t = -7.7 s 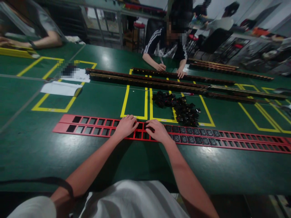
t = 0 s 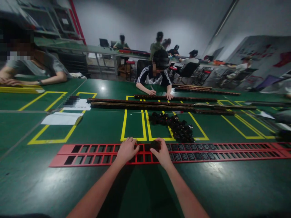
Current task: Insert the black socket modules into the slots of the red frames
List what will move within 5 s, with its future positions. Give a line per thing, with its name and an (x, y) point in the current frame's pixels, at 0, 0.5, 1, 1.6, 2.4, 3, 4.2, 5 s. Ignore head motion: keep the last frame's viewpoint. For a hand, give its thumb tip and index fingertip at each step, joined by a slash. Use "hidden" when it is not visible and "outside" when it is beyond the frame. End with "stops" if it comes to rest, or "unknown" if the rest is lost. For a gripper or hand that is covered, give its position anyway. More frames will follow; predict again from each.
black socket module: (156, 145) (155, 147) (155, 148) (153, 150) (148, 158) (147, 158) hidden hidden
left hand: (138, 145)/(137, 145) (137, 145)/(136, 146) (138, 144)/(136, 146) (138, 145)/(137, 145) (138, 144)/(137, 145) (138, 144)/(137, 145) (138, 144)/(137, 145) (128, 141)/(127, 143)
right hand: (151, 148)/(155, 140) (153, 150)/(152, 138) (151, 151)/(151, 139) (151, 153)/(149, 150) (152, 162)/(144, 155) (147, 162)/(144, 158) stops

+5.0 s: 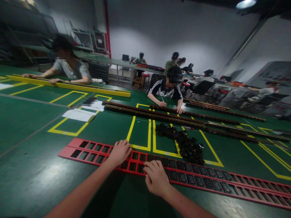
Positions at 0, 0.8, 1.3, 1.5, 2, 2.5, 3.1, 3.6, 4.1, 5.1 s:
left hand: (131, 147)/(129, 150) (121, 150)/(125, 146) (120, 168)/(133, 158) (115, 162)/(120, 154) (114, 159)/(116, 149) (113, 160)/(120, 156) (115, 157)/(121, 159) stops
right hand: (147, 175)/(144, 171) (147, 173)/(144, 169) (148, 173)/(144, 169) (147, 174)/(143, 169) (148, 174)/(144, 169) (148, 174)/(144, 169) (150, 174)/(146, 173) (150, 174)/(146, 172) (148, 174)/(145, 172) (183, 154)/(184, 148)

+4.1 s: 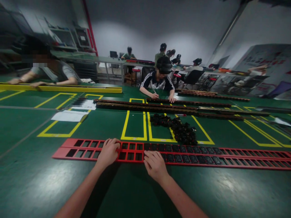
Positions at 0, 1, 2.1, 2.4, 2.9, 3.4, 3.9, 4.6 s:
black socket module: hidden hidden (166, 124) (166, 126) (148, 140) (146, 143) (144, 145) (142, 145)
right hand: (145, 160)/(143, 159) (177, 138)/(179, 133) (166, 125)/(167, 124) (166, 128)/(168, 124) (147, 141)/(144, 139) (145, 146)/(145, 140) (143, 150)/(145, 149) (142, 150)/(145, 150)

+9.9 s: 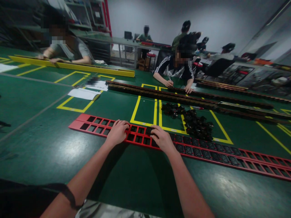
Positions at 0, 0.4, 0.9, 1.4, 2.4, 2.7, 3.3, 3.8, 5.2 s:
black socket module: hidden hidden hidden hidden hidden hidden (174, 113) (164, 118) (151, 126)
right hand: (152, 134)/(150, 134) (152, 135)/(150, 134) (152, 135)/(150, 134) (151, 135)/(150, 135) (149, 137)/(145, 135) (151, 138)/(146, 134) (172, 115)/(173, 114) (163, 119)/(164, 118) (150, 127)/(151, 126)

